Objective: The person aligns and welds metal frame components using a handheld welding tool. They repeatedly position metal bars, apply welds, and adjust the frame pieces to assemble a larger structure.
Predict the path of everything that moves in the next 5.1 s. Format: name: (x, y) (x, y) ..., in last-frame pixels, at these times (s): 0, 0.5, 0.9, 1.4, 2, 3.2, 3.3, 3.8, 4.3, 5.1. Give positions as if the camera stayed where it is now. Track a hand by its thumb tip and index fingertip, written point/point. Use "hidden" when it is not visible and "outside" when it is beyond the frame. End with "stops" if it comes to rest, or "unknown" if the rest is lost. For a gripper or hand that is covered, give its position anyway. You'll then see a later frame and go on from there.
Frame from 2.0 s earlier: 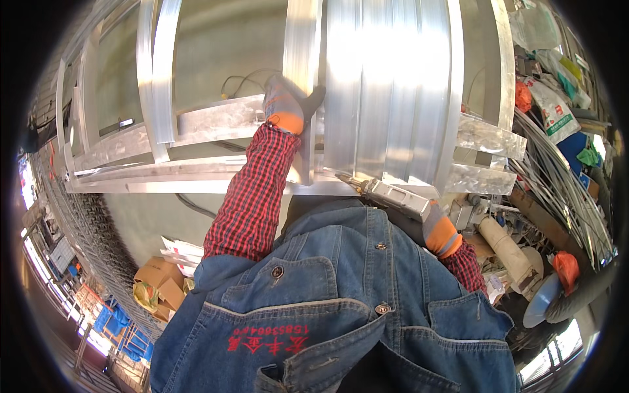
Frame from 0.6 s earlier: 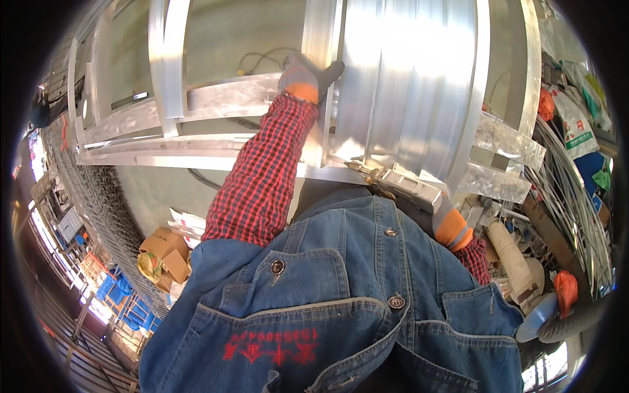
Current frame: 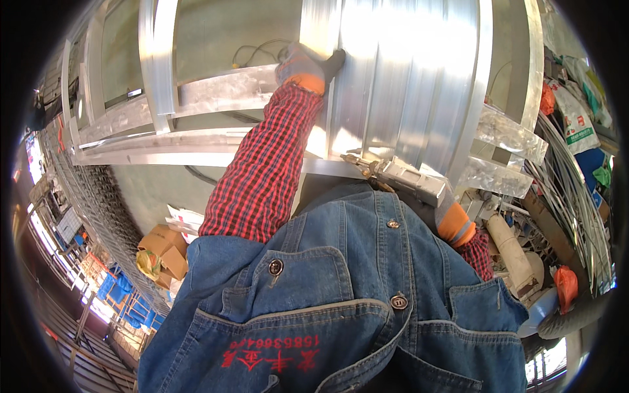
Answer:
handheld laser welding gun: (409, 180) (406, 180) (407, 179) (408, 178) (409, 176) (409, 172) (418, 170) (396, 141) (367, 126) (346, 127)
wide aluminium slat: (320, 31) (323, 30) (322, 32) (322, 31) (320, 35) (324, 37) (326, 37) (335, 30) stops
left hand: (346, 55)/(299, 51) (347, 53)/(302, 48) (345, 52)/(303, 51) (344, 61)/(308, 48) (342, 64)/(298, 46) (349, 63)/(304, 40) (350, 61)/(303, 33) (352, 62)/(320, 35) (352, 63)/(312, 36) (351, 63)/(303, 35)
right hand: (401, 195)/(398, 178) (397, 196)/(394, 178) (398, 193)/(396, 178) (398, 195)/(395, 178) (400, 193)/(396, 176) (404, 191)/(400, 174) (409, 192)/(405, 172) (393, 172)/(384, 145) (361, 153)/(355, 138) (329, 148)/(321, 136)

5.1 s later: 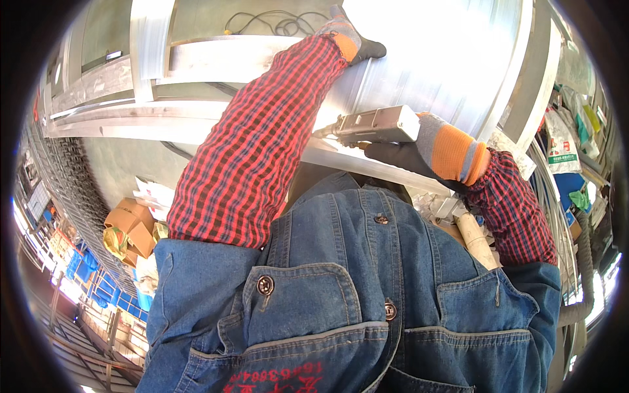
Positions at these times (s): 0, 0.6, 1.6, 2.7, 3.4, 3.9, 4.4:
handheld laser welding gun: (375, 126) (455, 152) (463, 153) (447, 155) (431, 172) (475, 174) (462, 168)
wide aluminium slat: (364, 18) (351, 40) (348, 39) (356, 31) (355, 29) (351, 39) (346, 41)
left hand: (371, 51)/(323, 12) (336, 141)/(297, 112) (346, 138)/(306, 119) (371, 60)/(332, 26) (373, 69)/(335, 22) (343, 121)/(299, 88) (341, 142)/(302, 115)
right hand: (355, 145)/(344, 129) (449, 179)/(446, 157) (452, 179)/(449, 161) (437, 180)/(436, 157) (426, 196)/(421, 173) (461, 196)/(463, 174) (452, 197)/(452, 176)

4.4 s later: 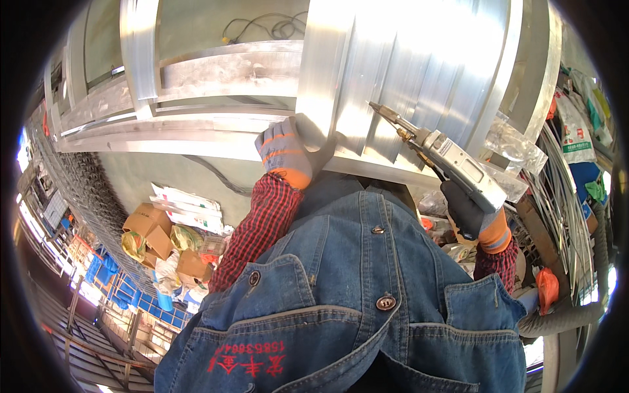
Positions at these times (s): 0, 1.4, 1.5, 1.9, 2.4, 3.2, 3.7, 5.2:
handheld laser welding gun: (458, 165) (462, 175) (460, 174) (374, 137) (327, 128) (324, 133) (332, 132) (347, 140)
wide aluminium slat: (326, 41) (333, 44) (337, 44) (343, 53) (346, 55) (346, 53) (346, 53) (337, 53)
left hand: (332, 144)/(293, 120) (350, 23)/outside (362, 14)/outside (369, 17)/outside (373, 20)/outside (375, 17)/outside (374, 16)/outside (363, 18)/outside
right hand: (448, 196)/(446, 175) (452, 214)/(451, 186) (445, 214)/(439, 185) (375, 169)/(366, 140) (345, 159)/(345, 141) (343, 161)/(334, 140) (337, 143)/(309, 135) (358, 173)/(332, 155)

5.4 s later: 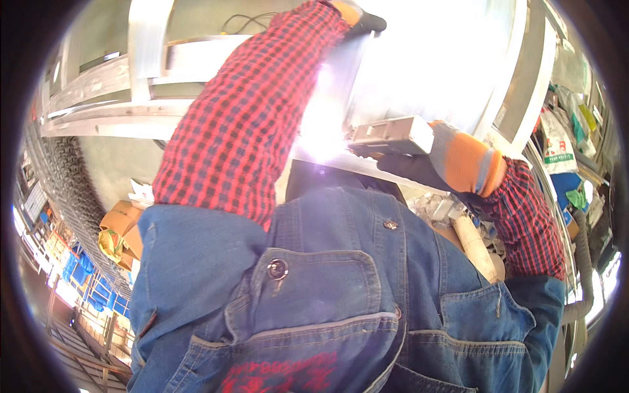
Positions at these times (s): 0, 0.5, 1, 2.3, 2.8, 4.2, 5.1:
handheld laser welding gun: (389, 136) (468, 174) (528, 138) (502, 130) (497, 137) stops
wide aluminium slat: (352, 54) (352, 7) stops
left hand: (378, 24)/outside (329, 42)/(298, 19) (232, 110)/(227, 99) (238, 114)/(232, 104) (236, 132)/(229, 97) (207, 126)/(203, 103) (212, 131)/(208, 96)
right hand: (366, 167)/(343, 149) (465, 194)/(463, 174) (516, 151)/(518, 144) (494, 135)/(509, 137) (376, 188)/(401, 177) (272, 130)/(277, 105) (263, 130)/(293, 97)

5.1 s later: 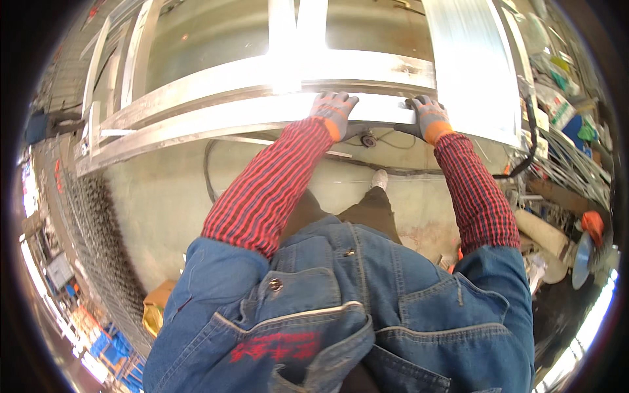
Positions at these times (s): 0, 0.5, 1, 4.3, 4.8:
long thin aluminium strip: hidden hidden hidden (89, 94) (150, 107)
left hand: (359, 128)/(349, 99) (268, 143)/(259, 105) (269, 128)/(264, 110) unknown
right hand: (398, 128)/(411, 102) (376, 101)/(387, 101) (383, 114)/(389, 113) (83, 109)/(84, 96) (152, 109)/(156, 100)

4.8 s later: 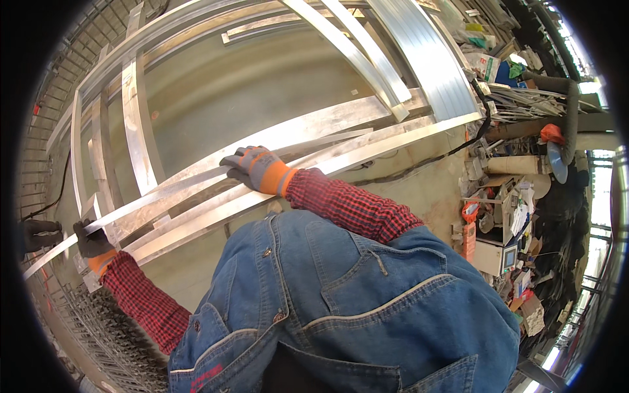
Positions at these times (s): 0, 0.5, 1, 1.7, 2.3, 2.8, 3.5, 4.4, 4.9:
long thin aluminium strip: (192, 182) (215, 189) (238, 191) (238, 189) (242, 192) (246, 187) (250, 185) (277, 177) (325, 159)
left hand: (76, 226)/(79, 223) (127, 221)/(131, 222) (154, 219)/(160, 219) (160, 215)/(166, 227) (192, 213)/(188, 211) (203, 206)/(202, 204) (214, 169)/(200, 160) (253, 160)/(239, 154) (314, 131)/(306, 113)
right hand: (229, 175)/(225, 165) (255, 176)/(253, 168) (269, 177)/(270, 169) (275, 172)/(275, 166) (293, 165)/(295, 167) (301, 160)/(302, 159) (295, 164)/(293, 159) (303, 163)/(302, 159) (351, 166)/(377, 156)

